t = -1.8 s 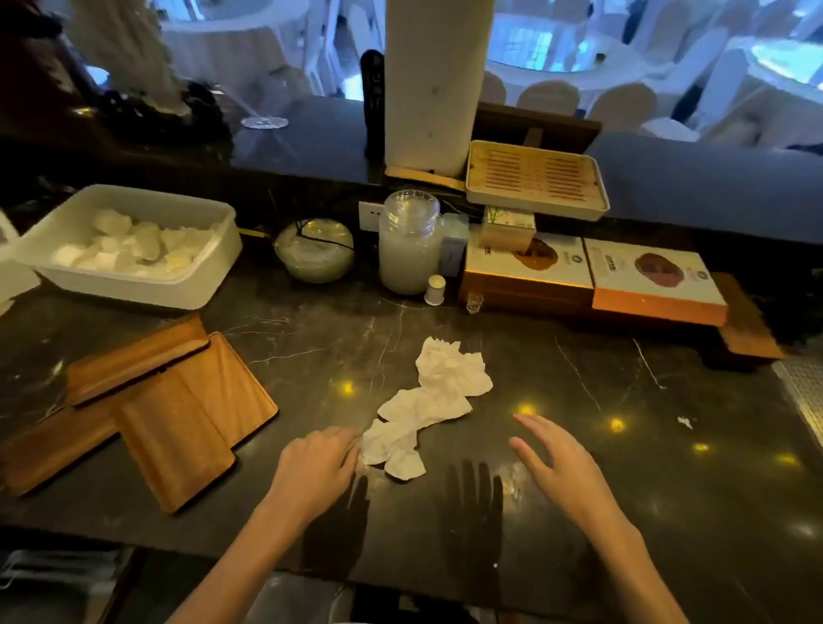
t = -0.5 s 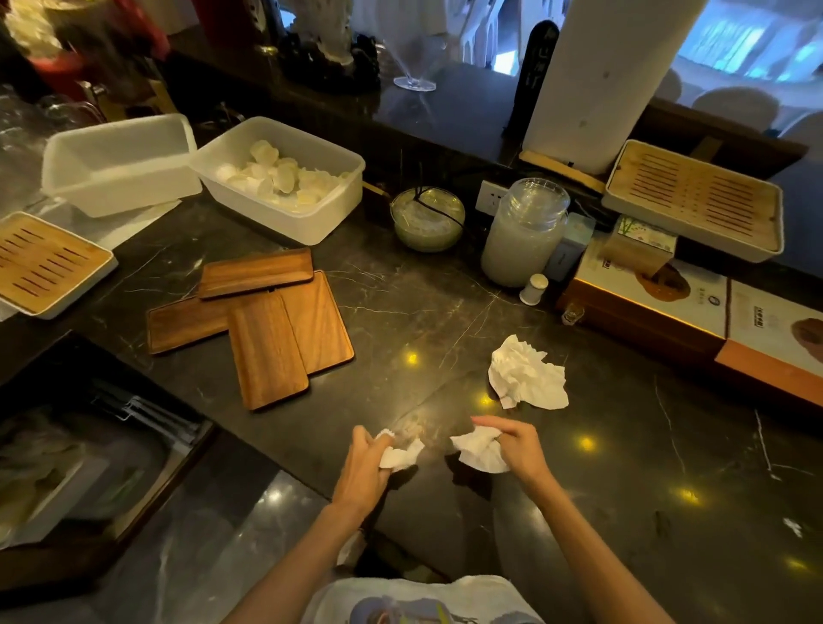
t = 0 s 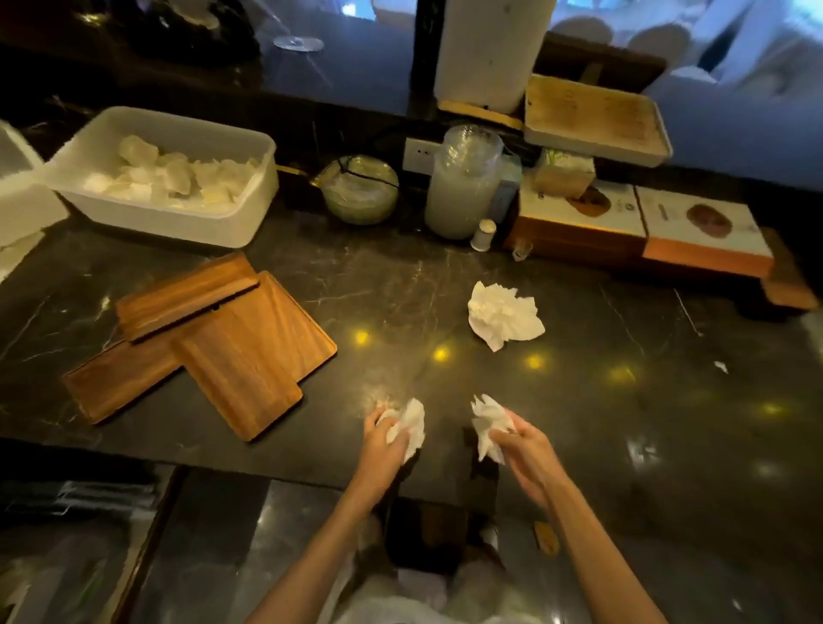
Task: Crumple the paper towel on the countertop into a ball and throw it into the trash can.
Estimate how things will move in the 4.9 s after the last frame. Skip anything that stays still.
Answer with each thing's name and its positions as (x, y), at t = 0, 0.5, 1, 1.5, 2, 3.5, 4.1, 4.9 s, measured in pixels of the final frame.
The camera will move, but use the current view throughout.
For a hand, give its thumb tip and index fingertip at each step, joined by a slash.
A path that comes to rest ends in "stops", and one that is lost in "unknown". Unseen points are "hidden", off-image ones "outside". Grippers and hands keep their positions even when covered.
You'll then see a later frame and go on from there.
white paper towel: (408, 426) (433, 513) outside (460, 595) (417, 548) (413, 542) stops
white paper towel: (490, 426) (565, 555) outside outside (455, 604) (444, 552) stops
left hand: (406, 429)/(409, 421) (420, 513)/(442, 498) outside (465, 601)/(479, 576) (428, 544)/(428, 540) outside outside/(437, 588) (470, 337)/(469, 331)
right hand: (490, 436)/(485, 407) (558, 567)/(551, 531) outside outside (449, 607)/(444, 590) outside outside (567, 398)/(569, 380)

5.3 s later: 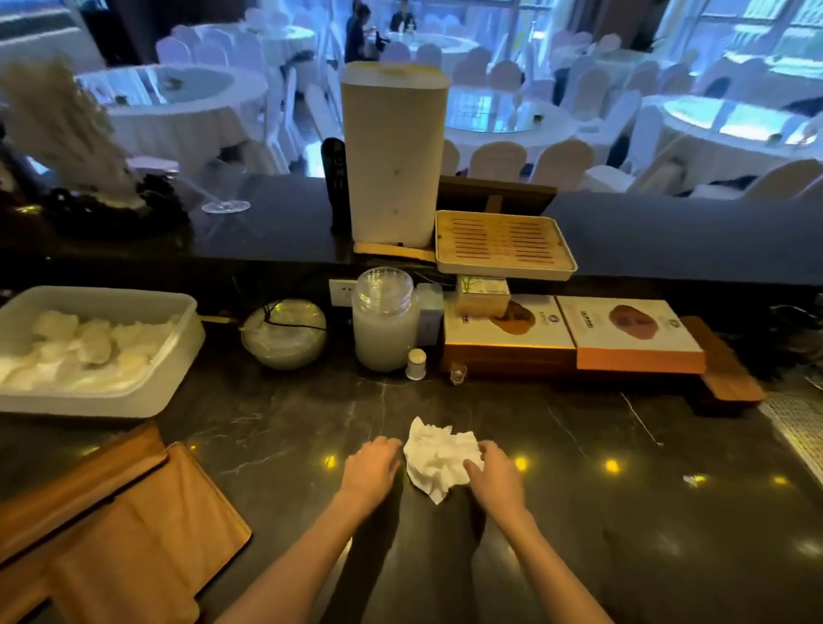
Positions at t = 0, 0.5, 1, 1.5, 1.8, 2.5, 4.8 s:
white paper towel: (431, 457) (441, 456) (408, 482) (329, 527) (371, 619) outside outside
white paper towel: (458, 457) (460, 459) (456, 495) (477, 567) outside outside outside
left hand: (398, 459)/(401, 444) (424, 450)/(424, 443) (393, 479)/(409, 473) (332, 547)/(334, 519) (360, 622)/(380, 595) outside outside
right hand: (467, 463)/(479, 448) (474, 454)/(471, 433) (474, 493)/(462, 484) (459, 591)/(464, 583) outside outside outside

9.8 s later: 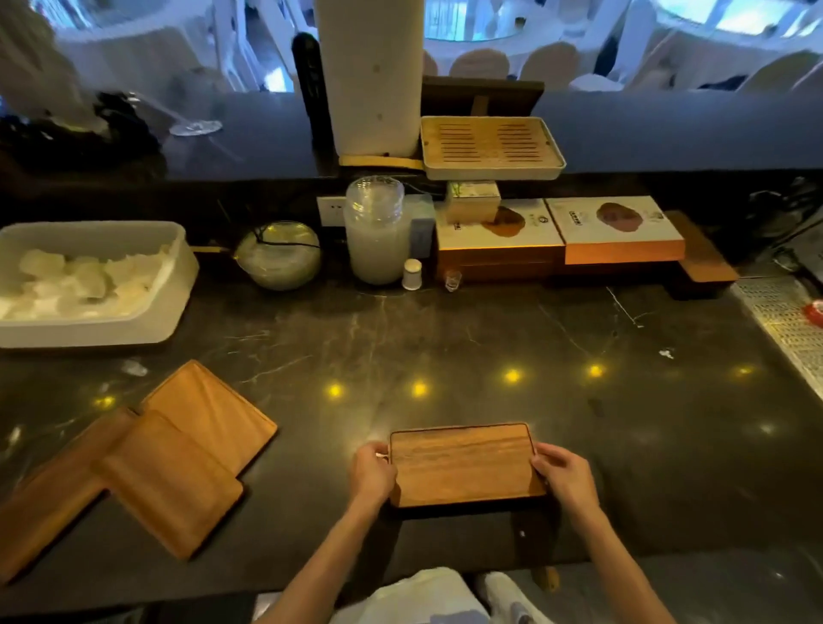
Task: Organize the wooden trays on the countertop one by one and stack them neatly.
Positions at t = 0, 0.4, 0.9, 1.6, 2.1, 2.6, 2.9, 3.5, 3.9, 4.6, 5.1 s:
rectangular wooden tray: (464, 464) (519, 472) (512, 474) (512, 474) (512, 474) (512, 474) (512, 474) (512, 474) (512, 474) hidden hidden
rectangular wooden tray: (168, 484) (168, 484) (168, 484) (168, 484) (175, 482) (181, 480) (207, 457) (448, 447) (514, 489) (520, 478) (520, 479)
left hand: (389, 465)/(391, 452) (447, 481)/(444, 467) (489, 505)/(478, 470) (350, 468)/(345, 443) (97, 465)/(101, 451) (113, 445)/(122, 434) (122, 410)/(124, 415) (375, 452)/(368, 436) (440, 501)/(444, 490) (453, 480)/(451, 475) (450, 479)/(449, 475)
right hand: (535, 461)/(536, 447) (584, 467)/(582, 452) (579, 493)/(577, 462) (456, 441)/(448, 435) (227, 496)/(243, 508) (222, 499)/(222, 506) (262, 459)/(266, 457) (529, 452)/(531, 435) (592, 482)/(586, 467) stops

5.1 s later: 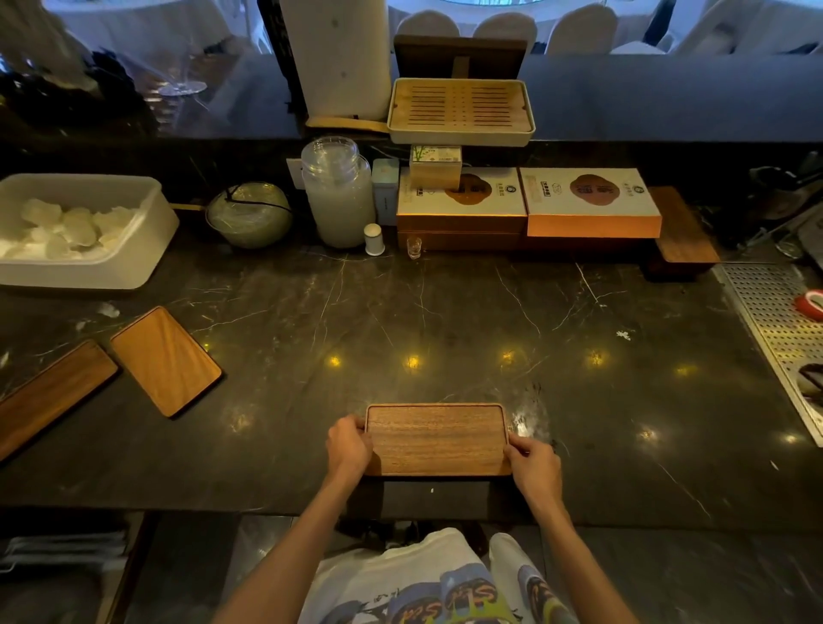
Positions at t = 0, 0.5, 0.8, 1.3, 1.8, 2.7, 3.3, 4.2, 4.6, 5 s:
light wooden tray: (166, 360) (166, 360) (166, 360) (166, 360) (166, 360) (217, 367) (422, 423) (438, 439) stops
left hand: (366, 432)/(368, 429) (390, 446)/(383, 417) (399, 458)/(393, 422) (362, 444)/(355, 410) (155, 386)/(157, 390) (156, 343)/(158, 335) (352, 416)/(346, 415) (372, 443)/(366, 432) (376, 443)/(381, 431) (373, 440)/(377, 433)
right hand: (508, 446)/(508, 435) (495, 456)/(503, 425) (487, 468)/(497, 427) (476, 438)/(480, 415) (265, 415)/(255, 409) (262, 385)/(273, 385) (497, 423)/(500, 409) (509, 434)/(513, 414) (495, 430)/(509, 410) (497, 440)/(508, 411)

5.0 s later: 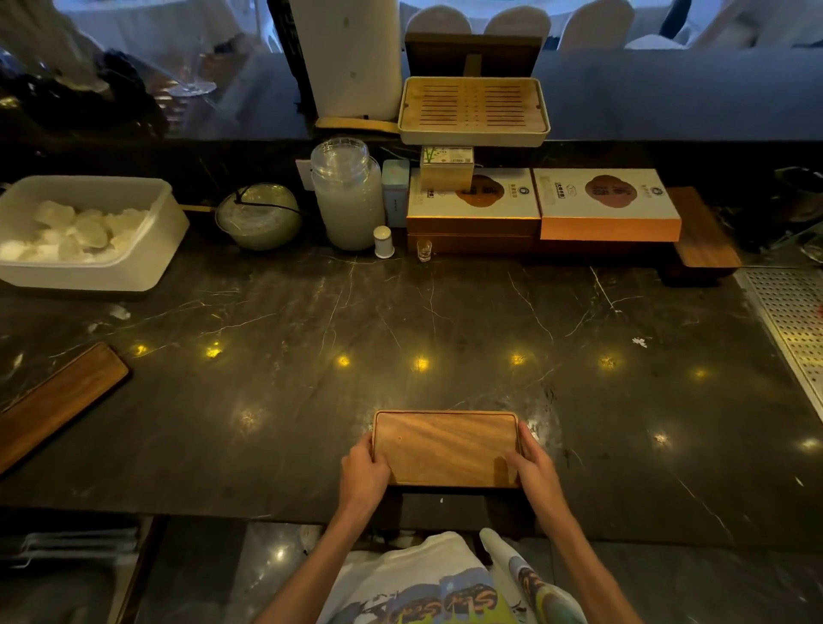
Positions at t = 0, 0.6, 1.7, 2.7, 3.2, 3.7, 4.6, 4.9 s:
light wooden tray: (446, 449) (440, 468) (440, 468) (440, 468) (440, 468) hidden hidden hidden
dark wooden tray: (54, 403) (54, 403) (53, 405) (392, 413) (448, 446) stops
left hand: (382, 449)/(386, 441) (379, 438)/(370, 430) outside (307, 407)/(310, 392) (379, 435)/(376, 425) (386, 436)/(375, 426) (390, 448)/(392, 427) (390, 448)/(395, 429)
right hand: (508, 450)/(520, 421) (521, 436)/(525, 414) (75, 371)/(88, 367) (456, 419)/(461, 404) (525, 451)/(522, 432) (521, 453)/(521, 433) (512, 446)/(518, 428) (511, 447)/(517, 429)

